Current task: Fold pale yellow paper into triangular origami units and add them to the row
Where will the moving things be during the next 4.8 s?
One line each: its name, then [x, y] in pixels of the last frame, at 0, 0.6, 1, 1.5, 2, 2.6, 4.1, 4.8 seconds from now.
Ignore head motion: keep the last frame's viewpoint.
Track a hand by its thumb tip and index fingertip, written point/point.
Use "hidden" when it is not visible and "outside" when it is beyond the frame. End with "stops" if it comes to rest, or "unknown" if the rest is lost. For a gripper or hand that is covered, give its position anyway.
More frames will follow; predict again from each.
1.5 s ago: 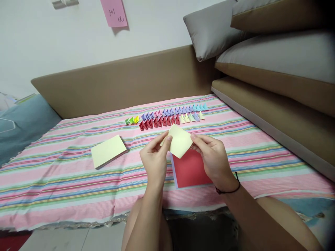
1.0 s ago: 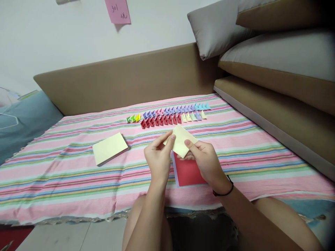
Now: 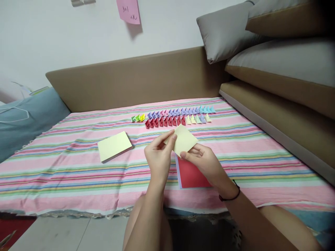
pale yellow folded paper sheet: [184, 141] [194, 147] [196, 143] [191, 151] [192, 158] [187, 154] [196, 147] [191, 147]
left hand: [176, 137]/[173, 131] [200, 150]/[191, 135] [198, 151]/[195, 149] [180, 137]/[185, 138] [192, 147]/[188, 142] [187, 144]/[182, 140] [189, 143]/[188, 145] [183, 139]/[189, 136]
right hand: [181, 153]/[180, 148] [204, 137]/[203, 136] [210, 135]/[210, 133] [204, 149]/[201, 155] [200, 147]/[193, 143] [216, 140]/[214, 142] [206, 139]/[202, 134] [206, 143]/[199, 137]

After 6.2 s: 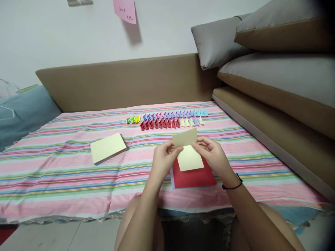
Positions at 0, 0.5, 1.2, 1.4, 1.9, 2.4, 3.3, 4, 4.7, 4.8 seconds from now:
pale yellow folded paper sheet: [187, 148] [187, 140] [186, 138] [188, 146] [185, 156] [187, 160] [185, 150] [184, 156] stops
left hand: [184, 147]/[184, 143] [182, 145]/[181, 145] [188, 150]/[189, 143] [186, 147]/[187, 148] [182, 145]/[182, 148] [185, 149]/[186, 150] [184, 147]/[180, 145] [179, 141]/[178, 145] [176, 138]/[175, 149] [177, 139]/[175, 150]
right hand: [193, 145]/[192, 143] [193, 144]/[192, 146] [195, 142]/[198, 135] [193, 145]/[191, 143] [200, 144]/[197, 147] [192, 146]/[189, 151] [190, 148]/[189, 145] [189, 146]/[186, 146] [186, 150]/[185, 147] [187, 149]/[185, 147]

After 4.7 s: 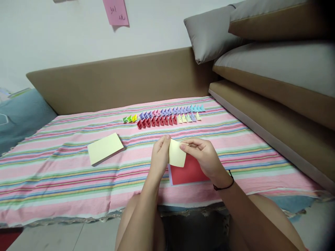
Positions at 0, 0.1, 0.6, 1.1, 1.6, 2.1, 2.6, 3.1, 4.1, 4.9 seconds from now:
pale yellow folded paper sheet: [177, 153] [179, 153] [173, 159] [180, 153] [186, 151] [185, 144] [192, 147] [181, 144] [189, 164] [199, 153]
left hand: [171, 135]/[171, 147] [172, 137]/[170, 147] [168, 134]/[168, 149] [177, 142]/[176, 146] [182, 148]/[179, 149] [185, 150]/[186, 140] [195, 160]/[194, 143] [176, 141]/[177, 137] [192, 165]/[187, 157] [185, 183]/[185, 171]
right hand: [181, 147]/[180, 144] [182, 145]/[181, 144] [177, 149]/[175, 151] [187, 145]/[184, 144] [191, 143]/[189, 143] [191, 143]/[193, 149] [193, 144]/[194, 148] [193, 146]/[193, 149] [196, 172]/[193, 173] [206, 162]/[203, 160]

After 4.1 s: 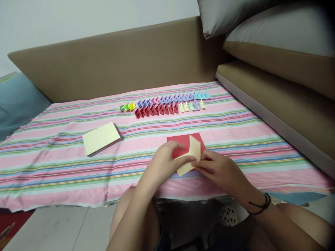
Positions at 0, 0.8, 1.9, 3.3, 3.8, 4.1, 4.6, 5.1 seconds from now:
pale yellow folded paper sheet: [189, 157] [200, 145] [191, 156] stops
left hand: [193, 159]/[187, 150] [184, 177]/[184, 164] [182, 169]/[180, 166] [193, 179]/[190, 164] [192, 177]/[189, 163] [194, 177]/[189, 163] [194, 178]/[190, 163] [195, 180]/[189, 163]
right hand: [196, 166]/[193, 166] [208, 156]/[205, 153] [196, 165]/[195, 169] [193, 162]/[194, 164] [194, 161]/[195, 164] [198, 158]/[197, 157] [198, 165]/[195, 159] [196, 164]/[196, 159]

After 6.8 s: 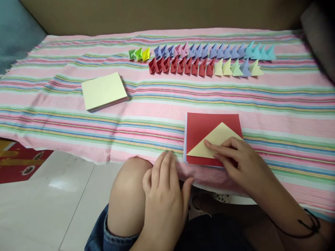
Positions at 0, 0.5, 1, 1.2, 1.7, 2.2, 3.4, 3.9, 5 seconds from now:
left hand: [188, 175]/[179, 157] [200, 151]/[205, 153] [204, 148]/[205, 151] [209, 151]/[208, 155] [201, 153]/[211, 157] [196, 157]/[214, 154] [192, 148]/[209, 155] [194, 149]/[212, 153] [204, 152]/[202, 153]
right hand: [217, 152]/[203, 142] [217, 152]/[203, 142] [216, 151]/[205, 148] [216, 151]/[206, 152] [215, 150]/[202, 143] [215, 149]/[202, 140] [215, 150]/[201, 141] [208, 152]/[207, 136] [247, 141]/[240, 139]

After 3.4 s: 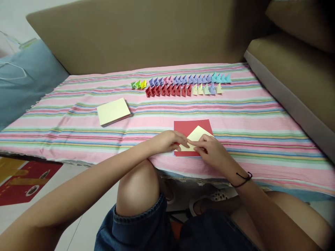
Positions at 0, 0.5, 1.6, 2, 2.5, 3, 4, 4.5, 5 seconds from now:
pale yellow folded paper sheet: [196, 138] [197, 138] [199, 137] [201, 141] [201, 154] [199, 141] [188, 144] [190, 145] [190, 145]
left hand: [179, 145]/[191, 149] [180, 146]/[193, 148] [187, 148]/[187, 149] [193, 140]/[195, 142] [183, 139]/[183, 135] [185, 137]/[184, 141] [183, 144]/[188, 137] [184, 148]/[192, 138] [184, 148]/[192, 139]
right hand: [197, 147]/[186, 142] [191, 148]/[190, 137] [211, 135]/[208, 135] [205, 137]/[203, 141] [204, 144]/[202, 149] [215, 133]/[210, 129] [202, 147]/[191, 144] [198, 146]/[194, 141] [198, 143]/[192, 141]

